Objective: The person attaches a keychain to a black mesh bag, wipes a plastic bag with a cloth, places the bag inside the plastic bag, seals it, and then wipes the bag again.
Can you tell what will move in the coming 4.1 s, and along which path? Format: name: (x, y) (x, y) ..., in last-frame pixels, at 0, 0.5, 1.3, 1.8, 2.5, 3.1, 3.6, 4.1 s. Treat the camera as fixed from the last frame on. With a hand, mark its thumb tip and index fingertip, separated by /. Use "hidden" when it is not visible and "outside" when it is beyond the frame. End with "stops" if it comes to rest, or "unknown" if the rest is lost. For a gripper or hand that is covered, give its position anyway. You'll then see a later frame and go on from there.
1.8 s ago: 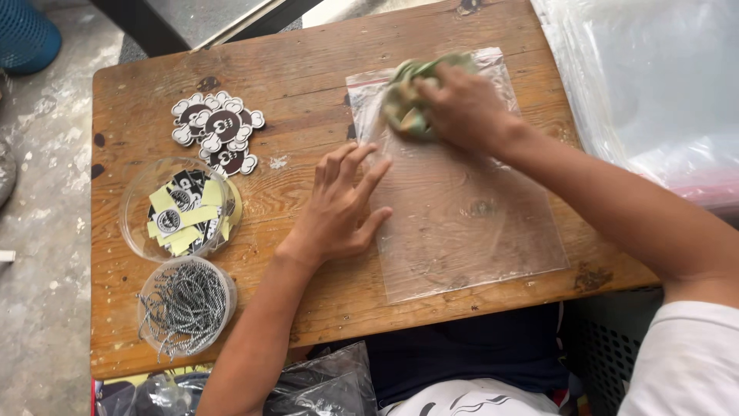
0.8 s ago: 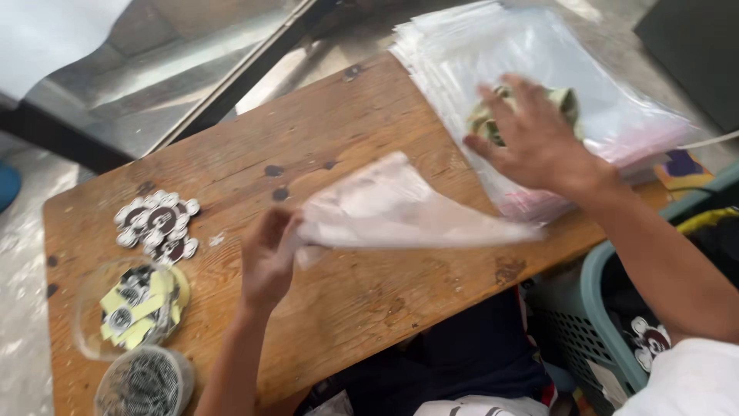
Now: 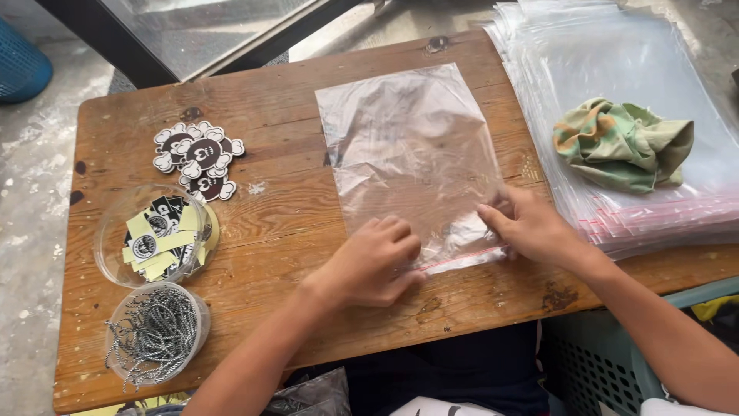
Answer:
black mesh pouch with skull tag: hidden hidden hidden hidden outside outside (701, 355) (469, 247)
left hand: (424, 279)/(410, 259) (425, 279)/(419, 266) (421, 263)/(417, 243) (416, 284)/(379, 254) (697, 388)/(692, 374) outside (682, 314)/(645, 248) (425, 213)/(415, 184)
right hand: (482, 211)/(486, 218) (455, 260)/(461, 245) (471, 230)/(470, 229) (508, 262)/(510, 218) outside outside outside (529, 216)/(515, 176)

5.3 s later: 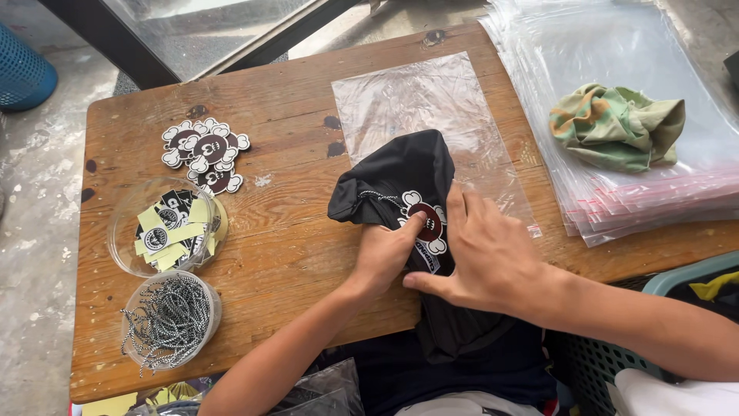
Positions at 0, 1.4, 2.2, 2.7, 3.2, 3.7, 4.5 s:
clear plastic zip bag: (427, 125) (443, 142) (441, 140) (404, 121) (425, 117) (426, 118) (429, 128)
black mesh pouch with skull tag: (421, 231) (513, 306) (508, 264) (469, 248) (452, 240) (437, 200) (428, 138)
left hand: (424, 214)/(425, 222) (436, 236)/(426, 240) (471, 212)/(463, 213) (437, 240)/(417, 212) (424, 238)/(402, 209) (408, 225)/(396, 203) (407, 235)/(399, 209)
right hand: (403, 283)/(454, 188) (542, 320)/(514, 249) (502, 258)/(535, 183) (502, 191)/(512, 135) (495, 224)/(515, 156) (494, 262)/(501, 184) (500, 225)/(497, 200)

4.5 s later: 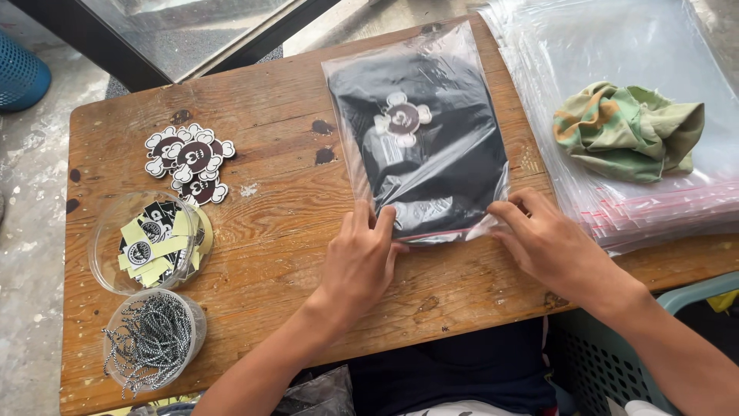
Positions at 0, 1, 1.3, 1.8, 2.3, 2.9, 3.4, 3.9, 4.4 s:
clear plastic zip bag: (418, 134) (406, 166) (406, 166) (406, 166) (422, 173) (432, 158) stops
small square sticker with round logo: (140, 252) hidden hidden hidden (396, 215) (409, 192) (418, 177) (424, 176) (425, 177)
left hand: (399, 244)/(389, 218) (138, 299)/(134, 291) (77, 303)/(80, 295) (78, 323)/(80, 319) (414, 293)/(398, 255) (437, 249)/(429, 253) (426, 273)/(420, 254) stops
right hand: (496, 235)/(493, 209) (256, 291)/(252, 263) (171, 256)/(159, 249) (130, 240)/(134, 240) (423, 213)/(408, 205) (426, 266)/(413, 227) (488, 305)/(521, 312) (548, 247)/(551, 251) (539, 251)/(547, 251)

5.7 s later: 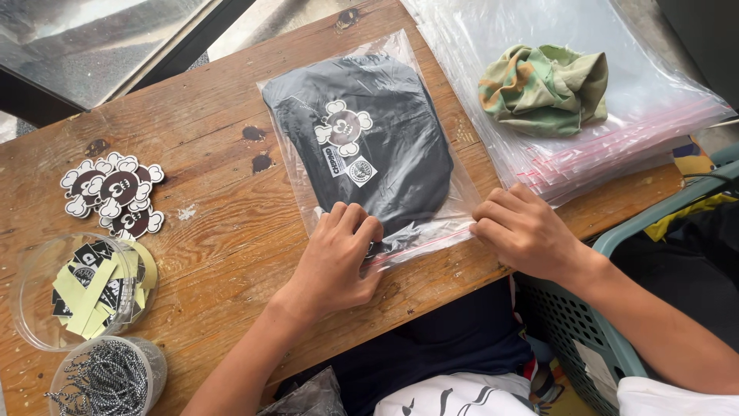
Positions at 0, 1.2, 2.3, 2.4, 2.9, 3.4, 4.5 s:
right hand: (470, 225)/(480, 235) (446, 228)/(456, 233) (431, 236)/(437, 237) (427, 239)/(433, 238) (418, 242)/(428, 241) (414, 246)/(417, 245) (401, 250)/(409, 248)

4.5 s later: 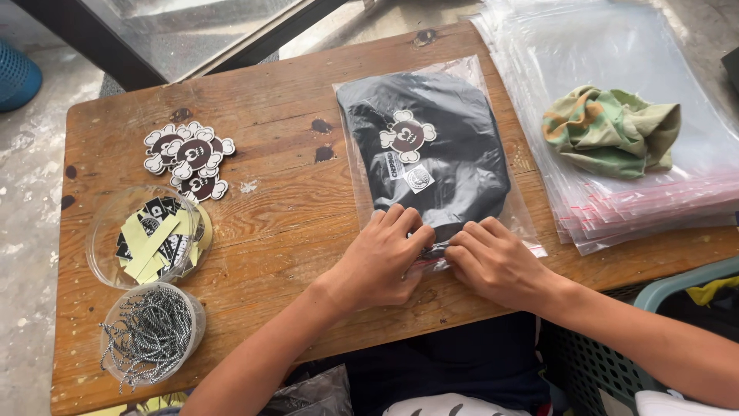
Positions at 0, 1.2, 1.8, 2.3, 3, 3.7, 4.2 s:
left hand: (415, 271)/(423, 246) (410, 273)/(424, 247) (404, 277)/(425, 245) (402, 280)/(423, 244) (392, 266)/(435, 230) (393, 261)/(431, 225) (394, 257)/(432, 225)
right hand: (447, 256)/(454, 256) (440, 259)/(449, 260) (427, 260)/(435, 260) (422, 267)/(429, 264) (414, 266)/(421, 261) (417, 263)/(420, 260) (406, 269)/(414, 262)

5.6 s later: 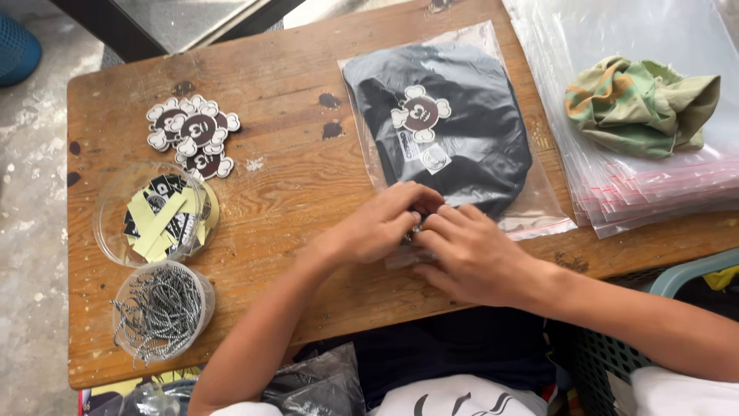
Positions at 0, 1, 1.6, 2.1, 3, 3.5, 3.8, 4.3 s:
clear plastic zip bag: (445, 139) (459, 172) (430, 214) (415, 222) (428, 224) (412, 228) (424, 235) (431, 231)
black mesh pouch with skull tag: (440, 129) (470, 163) (427, 196) (411, 201) (426, 210) (409, 211) (431, 228) (435, 225)
small square sticker with round logo: (434, 158) (430, 182) hidden hidden hidden hidden hidden hidden
left hand: (414, 219)/(445, 204) (458, 246)/(454, 198) (455, 260)/(456, 222) (433, 212)/(438, 167) (416, 214)/(419, 164) (419, 226)/(416, 186) (436, 278)/(422, 268) (439, 269)/(427, 271)
right hand: (414, 262)/(420, 241) (519, 98)/(550, 98) (441, 202)/(420, 174) (416, 271)/(412, 191) (406, 287)/(418, 192) (433, 230)/(435, 195) (334, 180)/(339, 165) (336, 180)/(353, 177)

